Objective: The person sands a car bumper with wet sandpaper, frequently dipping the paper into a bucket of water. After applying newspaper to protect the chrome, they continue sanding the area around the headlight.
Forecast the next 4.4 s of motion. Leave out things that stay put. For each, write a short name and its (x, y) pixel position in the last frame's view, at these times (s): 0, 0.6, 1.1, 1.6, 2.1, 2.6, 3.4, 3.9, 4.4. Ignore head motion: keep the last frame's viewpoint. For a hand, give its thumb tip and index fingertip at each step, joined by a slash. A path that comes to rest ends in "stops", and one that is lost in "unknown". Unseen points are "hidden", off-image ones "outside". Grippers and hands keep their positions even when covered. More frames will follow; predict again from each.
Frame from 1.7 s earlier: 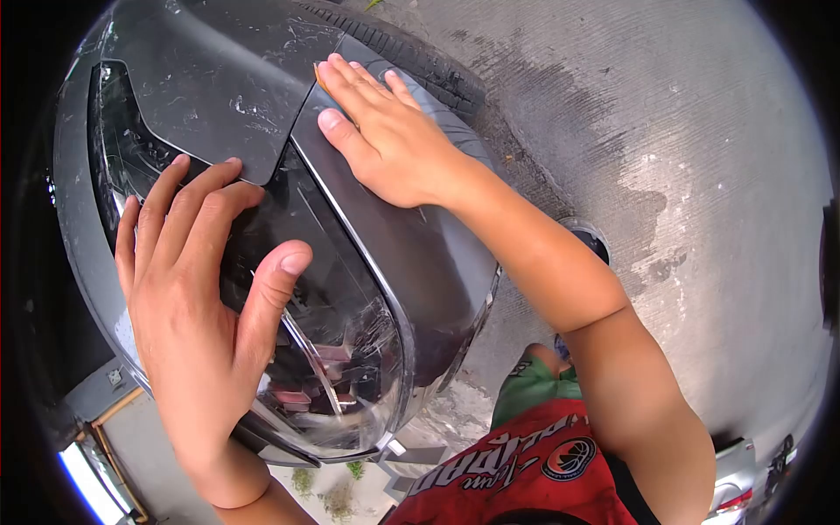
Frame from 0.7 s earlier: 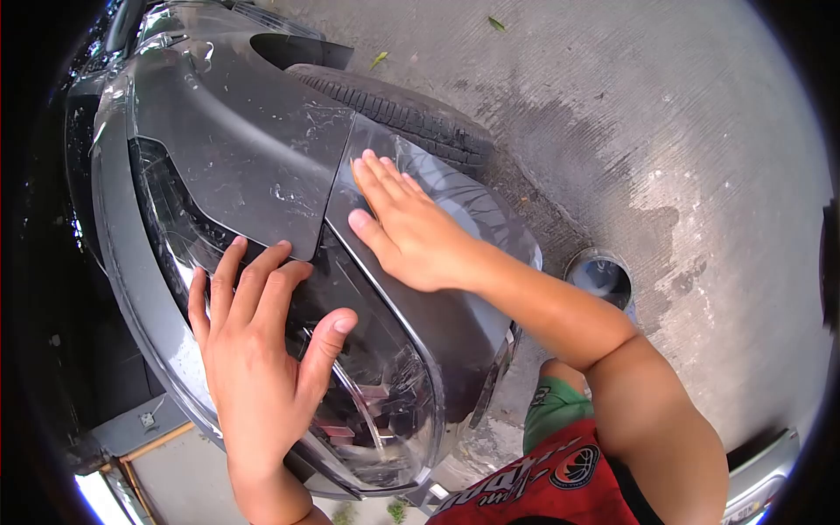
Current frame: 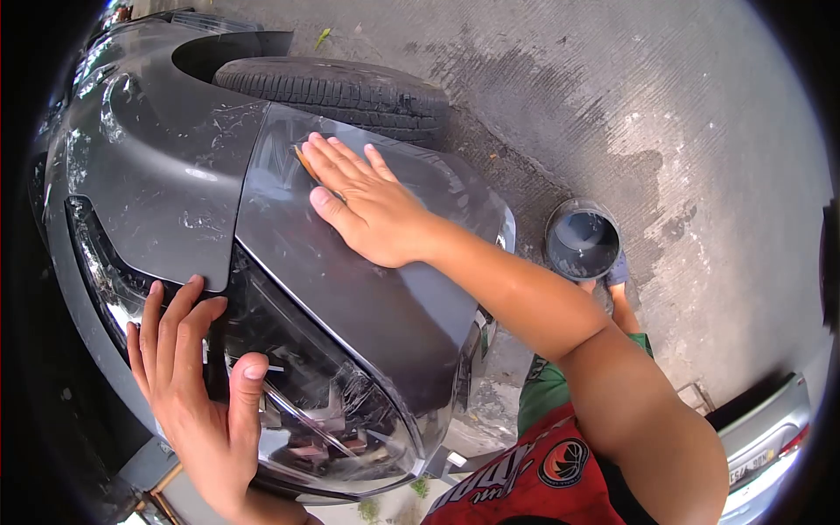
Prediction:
dark sandpaper pad with orange backing: (312, 167) (324, 178) (529, 213) (585, 228) (327, 185) (436, 165) (275, 136) (263, 160) (251, 143)
left hand: (268, 352)/(212, 313) (290, 323)/(230, 275) unknown
right hand: (315, 199)/(313, 148) (398, 187)/(389, 155) unknown

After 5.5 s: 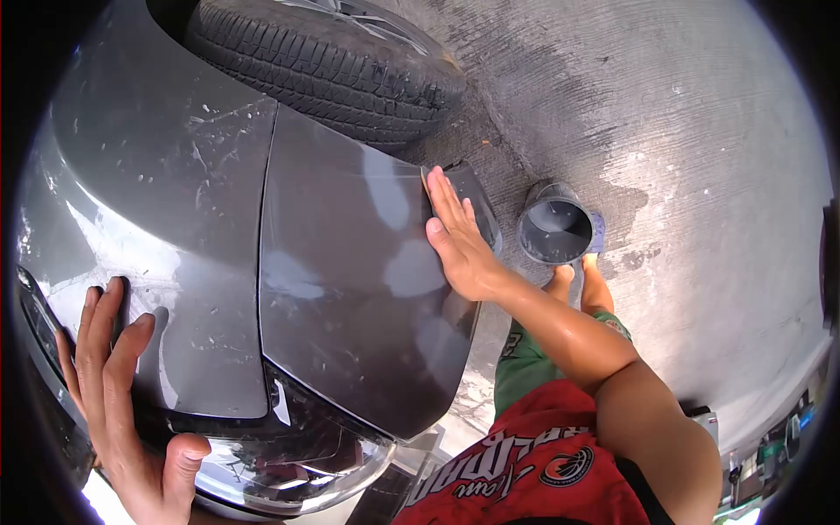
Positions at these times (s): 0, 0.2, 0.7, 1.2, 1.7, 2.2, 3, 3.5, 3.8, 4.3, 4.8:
dark sandpaper pad with orange backing: (430, 194) (289, 161) (354, 171) (497, 249) (625, 297) (422, 365) (371, 363) (329, 359) (311, 273) (492, 257) (604, 293)
left hand: (209, 428)/(126, 321) (211, 433)/(128, 321) (217, 436)/(132, 319) (376, 326)/(339, 200) (499, 246)/(485, 197) (414, 474)/(381, 438) outside/(458, 520) (328, 475)/(275, 427) (335, 462)/(278, 395) (441, 269)/(416, 169) (486, 282)/(477, 227)
right hand: (419, 217)/(429, 170) (302, 221)/(300, 134) (381, 253)/(372, 180) (509, 265)/(495, 223) (641, 300)/(632, 264) (432, 394)/(419, 339) (352, 386)/(325, 279) (369, 407)/(329, 344) (344, 334)/(315, 245) (496, 276)/(489, 243) (613, 291)/(602, 271)

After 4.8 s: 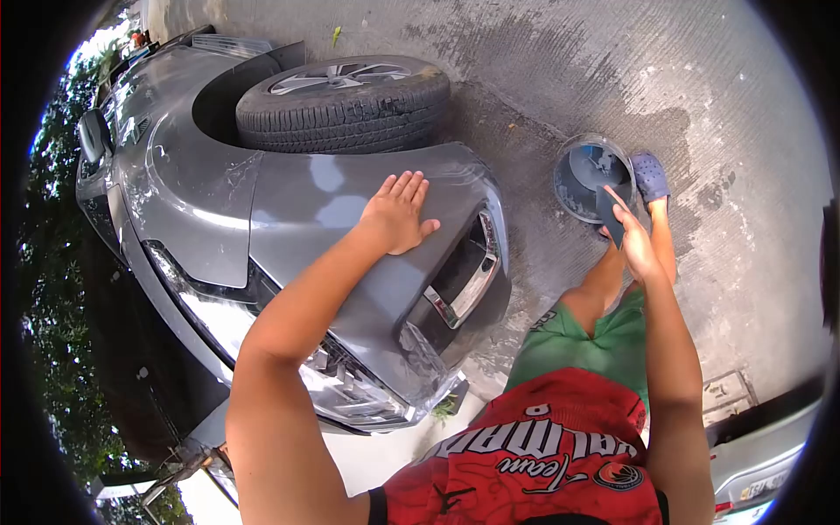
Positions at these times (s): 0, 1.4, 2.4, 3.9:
dark sandpaper pad with orange backing: (610, 214) (323, 227) (319, 200) (677, 265)
left hand: (436, 221)/(422, 181) (261, 397)/(221, 376) (260, 393)/(223, 372) (426, 226)/(393, 183)
right hand: (615, 206)/(602, 190) (343, 257)/(314, 236) (335, 230)/(324, 191) (684, 264)/(675, 245)

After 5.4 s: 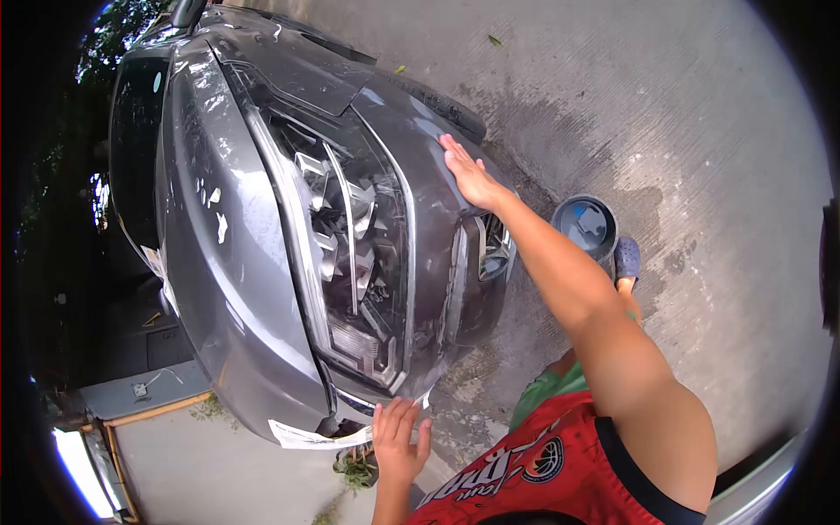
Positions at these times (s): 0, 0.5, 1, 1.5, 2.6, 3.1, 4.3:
dark sandpaper pad with orange backing: hidden (479, 370) outside (649, 340) (645, 367) hidden (477, 349)
black plastic bucket: (584, 228) (584, 228) (584, 228) (584, 228) (600, 273) (634, 410) (512, 376)
left hand: (428, 427)/(419, 413) outside outside (486, 368)/(527, 346) (591, 291)/(585, 297) (610, 421)/(600, 429) (503, 396)/(499, 398)
right hand: (444, 155)/(441, 138) (493, 364)/(469, 336) outside/(303, 508) (686, 343)/(643, 297) (650, 370)/(651, 356) (623, 401)/(619, 379) (463, 365)/(478, 345)

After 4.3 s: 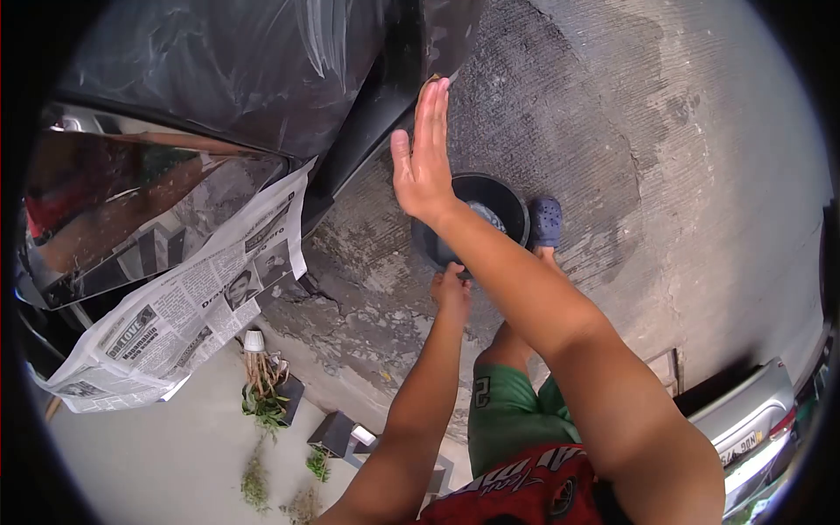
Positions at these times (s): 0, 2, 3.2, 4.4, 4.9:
dark sandpaper pad with orange backing: (430, 84) hidden (308, 162) (351, 48) (367, 3)
black plastic bucket: (472, 223) (485, 246) stops
right hand: (393, 130)/(432, 80) (491, 239)/(497, 237) (282, 244)/(317, 159) (318, 135)/(362, 44) (362, 73)/outside

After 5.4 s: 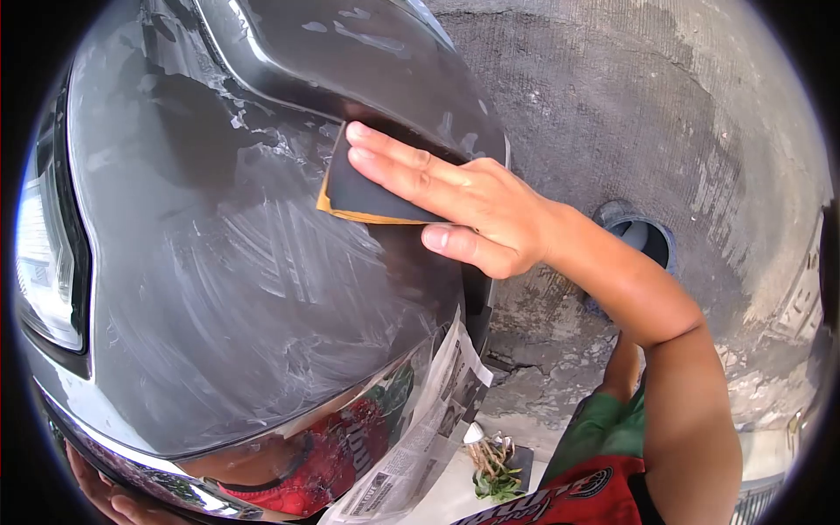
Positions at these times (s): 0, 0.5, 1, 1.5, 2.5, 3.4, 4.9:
dark sandpaper pad with orange backing: (370, 188) (408, 192) (448, 229) (432, 206) (275, 432) (457, 252) (143, 333)
right hand: (444, 245)/(380, 164) (464, 229)/(395, 160) (479, 270)/(430, 201) (462, 277)/(436, 192) (293, 480)/(156, 396) (474, 323)/(467, 243) (242, 458)/(173, 273)

